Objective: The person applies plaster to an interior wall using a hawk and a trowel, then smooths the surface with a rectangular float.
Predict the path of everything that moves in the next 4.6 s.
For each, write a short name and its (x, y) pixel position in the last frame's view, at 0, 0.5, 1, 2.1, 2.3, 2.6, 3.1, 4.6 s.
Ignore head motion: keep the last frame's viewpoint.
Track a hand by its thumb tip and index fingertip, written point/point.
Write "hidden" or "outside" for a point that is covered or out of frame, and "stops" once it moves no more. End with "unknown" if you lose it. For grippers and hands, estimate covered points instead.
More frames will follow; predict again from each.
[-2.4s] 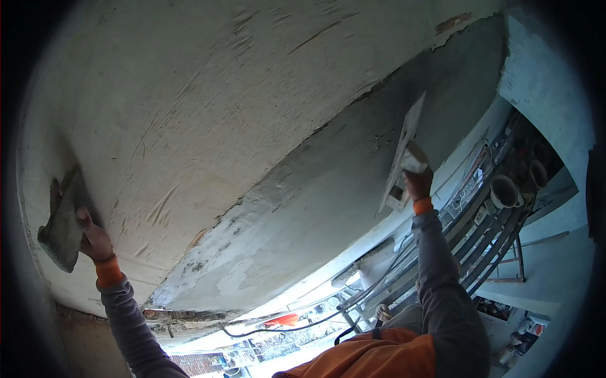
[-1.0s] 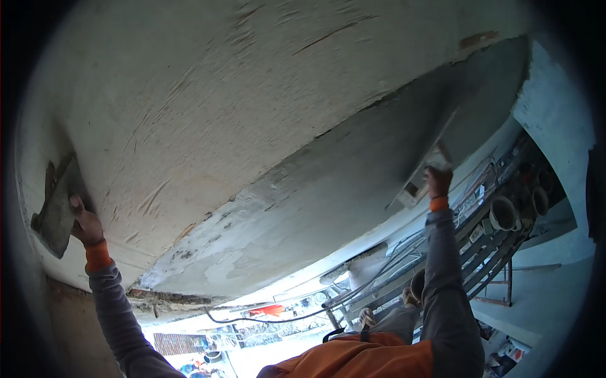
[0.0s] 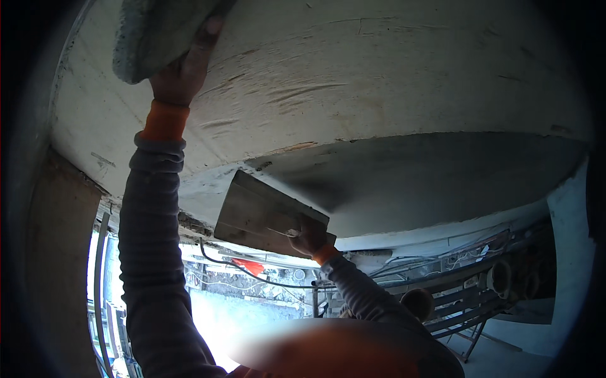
long rectangular plastering float: (272, 215) (373, 234) (311, 208) (267, 224) (251, 214) (225, 206) (290, 194) (432, 213)
small steel hand trowel: (161, 33) (192, 15) (212, 285) (221, 294) (221, 258) (216, 227) (282, 220) (412, 277)
left hand: (215, 20)/outside (215, 19)/outside (218, 287)/(220, 282) (235, 295)/(233, 281) (235, 271)/(222, 252) (228, 238)/(194, 202) (288, 234)/(270, 192) (422, 293)/(413, 261)
right hand: (290, 228)/(296, 219) (374, 260)/(385, 246) (328, 226)/(327, 215) (257, 262)/(263, 254) (239, 255)/(238, 245) (225, 238)/(223, 226) (267, 232)/(270, 219) (427, 237)/(415, 224)

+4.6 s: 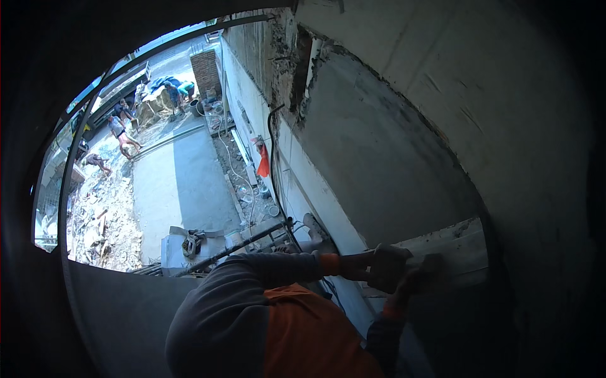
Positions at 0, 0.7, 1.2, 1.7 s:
long rectangular plastering float: (431, 259) (368, 197) (356, 186) (360, 194)
small steel hand trowel: (390, 265) (366, 209) (357, 199) (361, 205)
left hand: (382, 281)/(401, 258) (361, 234)/(363, 202) (352, 221)/(358, 210) (357, 232)/(362, 218)
right hand: (405, 272)/(406, 261) (396, 202)/(363, 195) (384, 226)/(371, 211) (366, 228)/(372, 213)

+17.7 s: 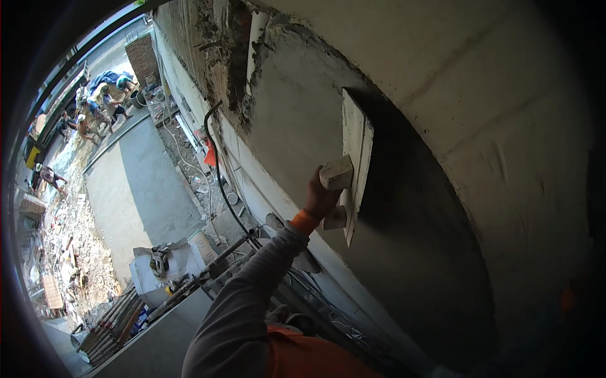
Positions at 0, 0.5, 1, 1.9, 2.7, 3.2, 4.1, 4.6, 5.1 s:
long rectangular plastering float: (355, 163) (283, 236) (231, 253) (376, 311) (380, 299) (377, 287) (369, 270) (353, 310) (343, 332)
small steel hand trowel: hidden hidden hidden (372, 313) (378, 328) (376, 323) (341, 316) (259, 277) (249, 283)
left hand: (343, 178)/(336, 164) (274, 246)/(263, 236) (222, 260)/(215, 245) (361, 332)/(370, 302) (368, 347)/(375, 321) (365, 344)/(372, 321) (317, 330)/(331, 303) (258, 278)/(265, 273) (244, 281)/(249, 280)

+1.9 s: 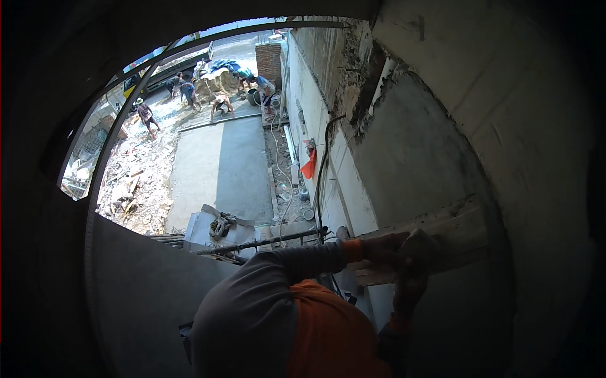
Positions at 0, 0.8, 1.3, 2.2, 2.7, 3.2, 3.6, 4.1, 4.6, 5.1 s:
long rectangular plastering float: (422, 244) (427, 238) (426, 231) (421, 237) (389, 300) (363, 334) (334, 365) (311, 345) (324, 336) (321, 331)
small steel hand trowel: (419, 249) (421, 258) (421, 250) (394, 249) (328, 239) (316, 243) (307, 239) (292, 242) (284, 238) (276, 243)
left hand: (407, 259)/(419, 244) (409, 272)/(419, 256) (408, 268)/(418, 254) (374, 251)/(389, 242) (329, 237)/(334, 240) (315, 237)/(316, 243) (309, 234)/(308, 240) (295, 239)/(293, 238) (285, 242)/(285, 238) (279, 247)/(281, 245)
right hand: (402, 264)/(410, 256) (386, 269)/(411, 264) (391, 260)/(416, 256) (380, 270)/(393, 263) (382, 306)/(392, 298) (353, 344)/(362, 345) (315, 359)/(319, 365) (312, 335)/(311, 340) (315, 344)/(320, 346) (314, 338)/(316, 340)

